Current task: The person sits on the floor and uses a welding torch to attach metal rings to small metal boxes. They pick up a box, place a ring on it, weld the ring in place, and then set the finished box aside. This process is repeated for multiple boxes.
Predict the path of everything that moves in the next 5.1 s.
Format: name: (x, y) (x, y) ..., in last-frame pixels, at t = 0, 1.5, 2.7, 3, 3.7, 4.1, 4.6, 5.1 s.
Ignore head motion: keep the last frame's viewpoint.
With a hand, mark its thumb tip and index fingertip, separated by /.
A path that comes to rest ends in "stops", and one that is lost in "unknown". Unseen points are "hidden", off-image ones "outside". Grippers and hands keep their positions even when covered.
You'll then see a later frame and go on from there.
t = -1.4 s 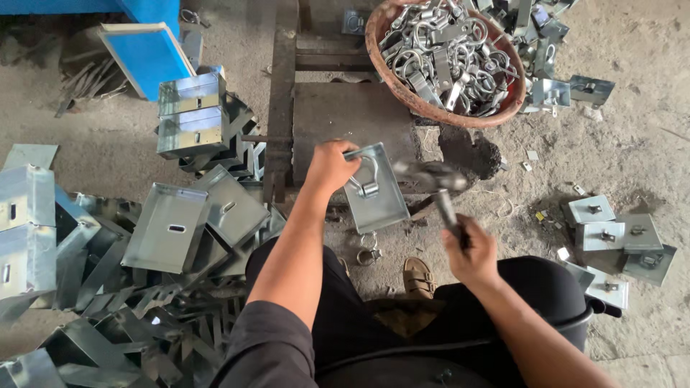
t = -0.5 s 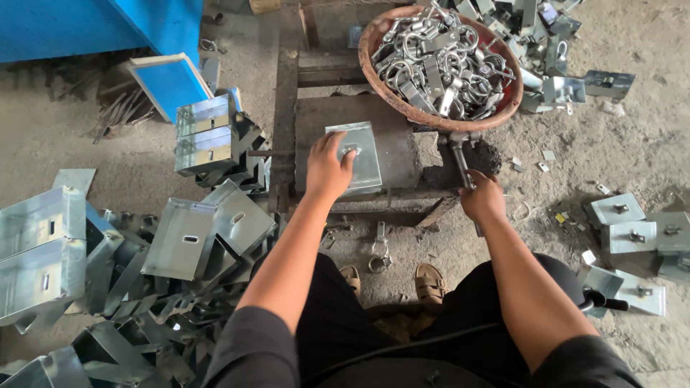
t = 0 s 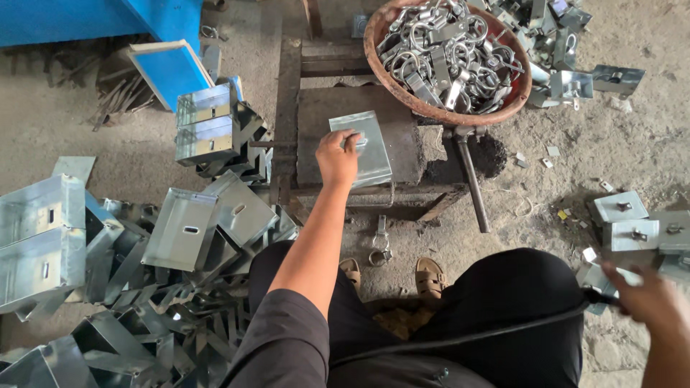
black welding electrode holder with cable: (606, 300) (415, 177) (392, 175) (391, 177) (394, 174) (393, 173) (391, 172) (401, 171)
right hand: (604, 261)/(632, 265) (398, 196)/(419, 172) (378, 197)/(396, 170) (377, 199)/(390, 172) (379, 194)/(395, 173) (379, 193)/(394, 171) (376, 193)/(392, 169) (386, 190)/(407, 162)

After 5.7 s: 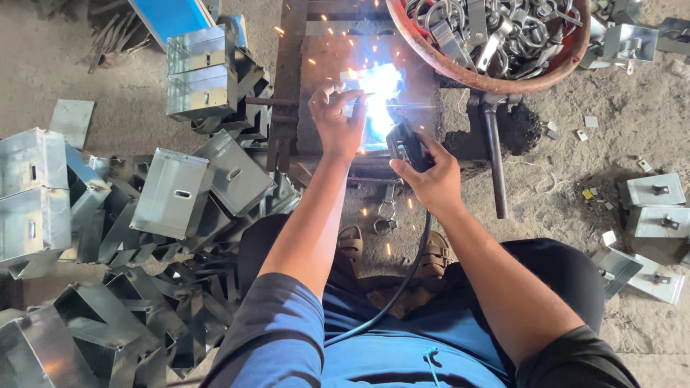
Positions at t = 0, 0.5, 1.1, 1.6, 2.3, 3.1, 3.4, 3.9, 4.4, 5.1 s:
galvanized metal box with ring: (370, 110) (370, 109) (365, 113) (355, 107) (371, 100) (387, 122) (409, 116) (416, 105) (379, 118) (380, 107)
steel hammer: (495, 153) (495, 153) (495, 153) (495, 153) (495, 153) (495, 153) (495, 153) (495, 153) (495, 137) (435, 123)
black welding electrode holder with cable: (409, 144) (409, 147) (457, 133) (506, 146) (505, 142) (559, 191) (627, 286) (634, 322) stops
left hand: (364, 101)/(361, 96) (365, 101)/(360, 95) (376, 143)/(321, 125) (351, 132)/(324, 126) (329, 139)/(372, 136) (360, 150)/(335, 94) (352, 148)/(411, 149) (356, 138)/(397, 136) (375, 137)/(391, 36) (378, 136)/(377, 20)
right hand: (394, 164)/(413, 136) (394, 165)/(414, 138) (466, 140)/(459, 117) (505, 174)/(492, 131) (503, 168)/(495, 133) (580, 183)/(549, 175) (650, 291)/(618, 281) outside (489, 166)/(501, 135) (446, 148)/(446, 111)

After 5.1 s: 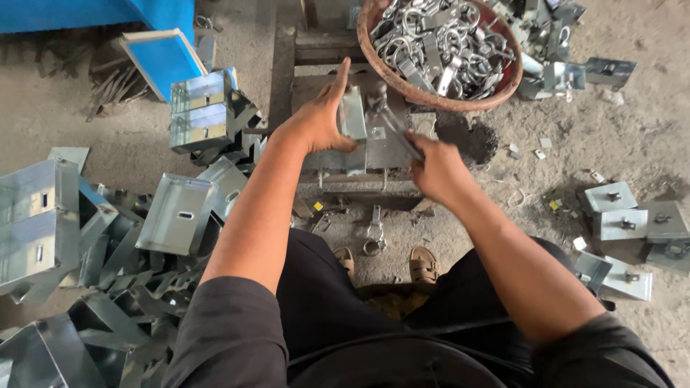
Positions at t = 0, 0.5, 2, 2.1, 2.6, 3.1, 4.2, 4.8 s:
galvanized metal box with ring: (354, 127) (353, 138) (360, 152) (360, 155) (376, 126) stops
steel hammer: (398, 129) (412, 125) (513, 115) stops
black welding electrode holder with cable: (599, 299) (599, 299) (599, 299) (599, 299) (616, 291) (447, 244) (409, 227) (521, 159)
left hand: (354, 153)/(345, 60) (353, 155)/(347, 68) (334, 186)/(319, 134) (331, 188)/(322, 133) (314, 219)/(299, 188) (268, 288)/(258, 263) (263, 378)/(263, 367) (380, 100)/(377, 88)
right hand: (412, 157)/(408, 127) (423, 160)/(424, 129) (614, 238)/(644, 241) (618, 267)/(633, 277) (628, 265)/(627, 250) (457, 237)/(468, 214) (421, 217)/(421, 183) (492, 174)/(502, 160)

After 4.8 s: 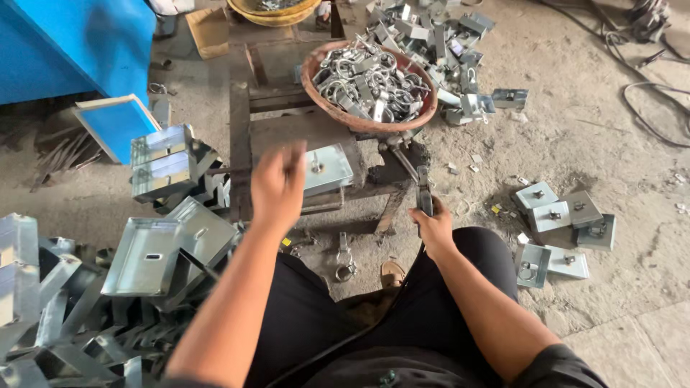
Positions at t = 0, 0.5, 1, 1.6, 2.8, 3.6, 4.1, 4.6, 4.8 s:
black welding electrode holder with cable: (425, 194) (428, 202) (443, 201) hidden (495, 195) (470, 198) (497, 189) (552, 276) (550, 275)
left hand: (303, 158)/(301, 149) outside outside outside (495, 147)/(504, 145) (371, 193)/(370, 190) (368, 214)/(367, 209) (372, 216)/(371, 210) (374, 217)/(372, 211)
right hand: (412, 210)/(418, 198) (415, 218)/(424, 206) (427, 218)/(439, 209) (433, 208)/(443, 199) (470, 200)/(479, 198) (459, 206)/(462, 205) (516, 188)/(503, 190) (558, 270)/(542, 275) (560, 268)/(551, 283)

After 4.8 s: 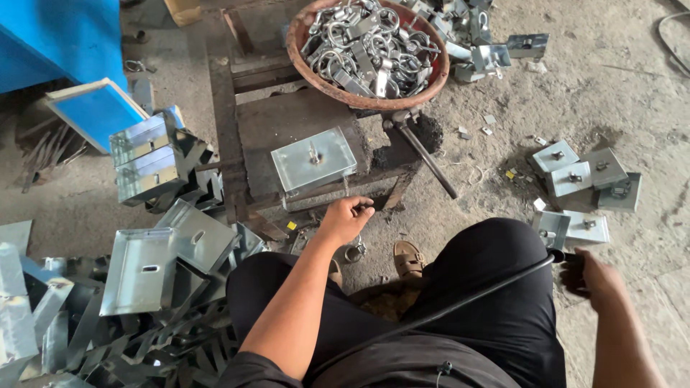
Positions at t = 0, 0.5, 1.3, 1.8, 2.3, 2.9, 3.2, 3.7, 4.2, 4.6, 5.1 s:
black welding electrode holder with cable: (567, 258) hidden hidden (552, 259) (552, 259) (552, 259) (552, 259) (552, 259) (552, 259) (552, 259) hidden
long blue welding electrode carton: outside outside outside outside outside outside outside outside (595, 72) (464, 154) (389, 183)
left hand: (373, 212)/(370, 203) (373, 211)/(371, 202) (370, 213)/(369, 199) (360, 206)/(358, 195) (354, 209)/(352, 198) (350, 206)/(349, 197) (347, 208)/(347, 198) (374, 197)/(377, 187) (432, 164)/(439, 161) (362, 191)/(413, 199) (403, 261)/(396, 243)
right hand: (577, 246)/(566, 260) (494, 172)/(501, 161) (466, 162)/(471, 153) (582, 130)/(576, 125) (665, 144)/(658, 140) (673, 124)/(656, 124) (645, 79)/(626, 86) (642, 36)/(599, 54) (497, 118)/(517, 101) (433, 168)/(455, 150) (395, 193)/(411, 161)

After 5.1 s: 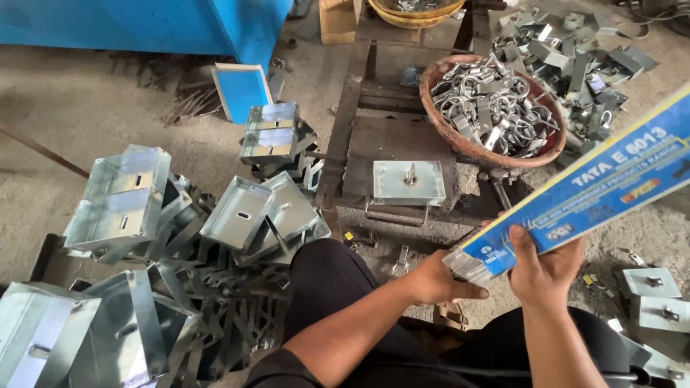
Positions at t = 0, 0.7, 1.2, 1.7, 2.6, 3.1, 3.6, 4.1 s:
black welding electrode holder with cable: hidden hidden hidden hidden (621, 345) outside (534, 221) (530, 221)
long blue welding electrode carton: (577, 194) (350, 104) (341, 108) stops
thin welding rod: hidden hidden hidden hidden (338, 259) (425, 217) (416, 216) (414, 221)
left hand: (483, 297)/(476, 279) (344, 184)/(338, 191) (344, 162)/(340, 168) (327, 170)/(316, 171) (303, 195)/(307, 196) (407, 233)/(411, 220) (394, 226)/(403, 215) (399, 228)/(410, 220)
right hand: (518, 224)/(544, 202) (507, 257)/(523, 227) (520, 314)/(547, 301) (506, 321)/(527, 296) (619, 340)/(625, 330) outside (490, 232)/(499, 219) (486, 235)/(494, 223)

